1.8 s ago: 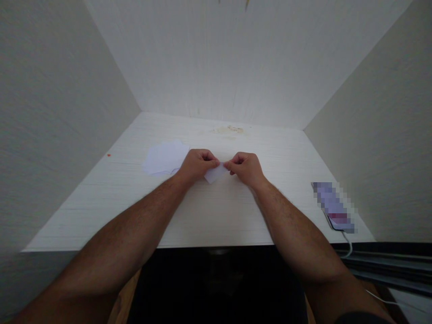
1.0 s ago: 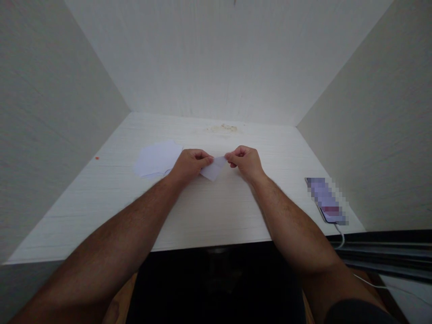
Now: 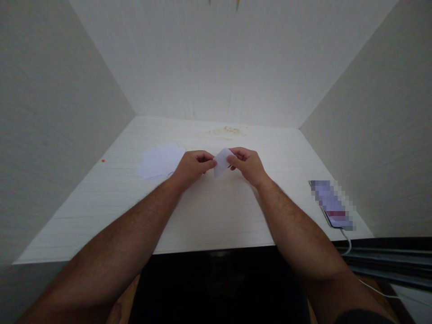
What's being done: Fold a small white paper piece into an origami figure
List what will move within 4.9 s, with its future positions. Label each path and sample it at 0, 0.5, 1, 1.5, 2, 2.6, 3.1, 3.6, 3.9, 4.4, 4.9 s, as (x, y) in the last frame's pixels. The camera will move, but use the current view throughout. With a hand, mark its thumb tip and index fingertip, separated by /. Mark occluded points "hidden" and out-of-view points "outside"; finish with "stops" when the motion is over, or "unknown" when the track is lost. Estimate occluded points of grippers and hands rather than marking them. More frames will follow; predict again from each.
small folded white paper: (222, 162) (222, 166) (221, 168) (220, 169) (216, 172) (216, 171) (216, 174) (217, 174) (216, 175) (216, 176) (216, 169)
right hand: (227, 156)/(225, 155) (225, 162)/(227, 164) (225, 163)/(227, 166) (225, 163)/(224, 166) (223, 167)/(219, 165) (228, 168)/(221, 167) (226, 170)/(220, 168) (221, 168)/(221, 164) (220, 169)/(220, 166) (221, 166)/(226, 171) (224, 163)/(230, 166)

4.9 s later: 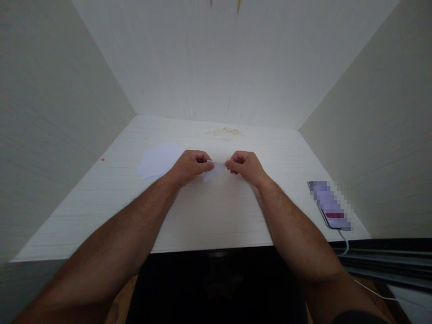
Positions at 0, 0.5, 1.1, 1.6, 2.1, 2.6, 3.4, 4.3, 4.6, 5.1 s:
small folded white paper: (215, 169) (221, 165) (221, 167) (217, 174) (216, 174) (217, 166) (217, 167) (220, 164) (221, 162) (221, 159)
left hand: (216, 166)/(210, 168) (220, 165)/(217, 166) (219, 164)/(217, 167) (219, 165)/(218, 169) (219, 166)/(218, 168) (216, 160)/(213, 162) (217, 162)/(215, 162) (219, 160)/(217, 159) (219, 159)/(216, 157) (221, 154)/(215, 155)
right hand: (224, 163)/(230, 167) (218, 167)/(221, 173) (220, 168)/(221, 174) (219, 167)/(222, 174) (220, 167)/(224, 175) (225, 163)/(226, 168) (223, 161)/(225, 167) (227, 156)/(229, 162) (223, 160)/(226, 165) (224, 158)/(225, 163)

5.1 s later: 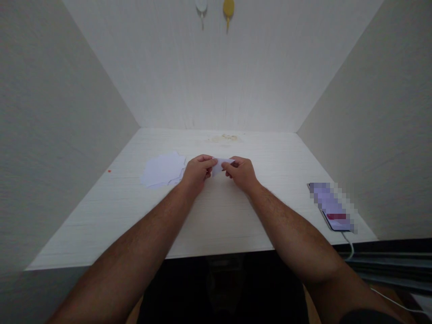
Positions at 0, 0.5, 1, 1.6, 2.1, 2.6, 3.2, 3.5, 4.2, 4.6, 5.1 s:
small folded white paper: (219, 166) (219, 167) (218, 167) (218, 164) (222, 160) (223, 160) stops
left hand: (219, 161)/(214, 162) (217, 160)/(214, 161) (217, 160)/(214, 161) (218, 164)/(216, 156) (223, 166)/(222, 158) (225, 170)/(221, 158) (227, 170)/(220, 156) (226, 170)/(220, 155) (219, 163)/(217, 157) stops
right hand: (222, 164)/(224, 169) (222, 164)/(223, 169) (221, 165)/(223, 171) (221, 167)/(222, 169) (221, 166)/(221, 163) (225, 165)/(223, 162) (227, 165)/(225, 166) (227, 166)/(227, 167) (229, 160)/(232, 158) (227, 163)/(227, 165) (224, 162)/(220, 161)

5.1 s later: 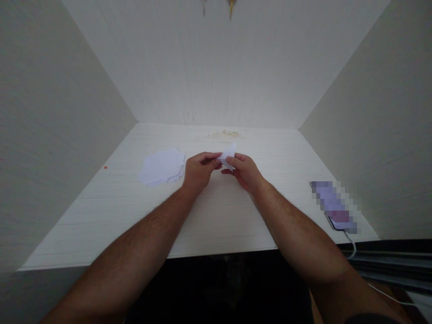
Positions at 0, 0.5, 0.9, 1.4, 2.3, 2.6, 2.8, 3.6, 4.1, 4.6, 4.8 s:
right hand: (226, 159)/(221, 157) (225, 159)/(221, 158) (221, 166)/(220, 160) (223, 164)/(220, 159) (224, 160)/(218, 159) stops

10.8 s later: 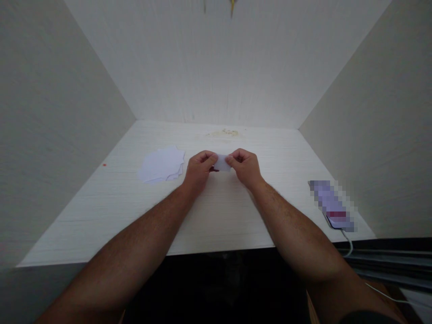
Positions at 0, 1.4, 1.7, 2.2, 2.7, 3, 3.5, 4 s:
left hand: (219, 156)/(217, 159) (225, 162)/(221, 167) (219, 158)/(217, 163) (217, 155)/(215, 161) stops

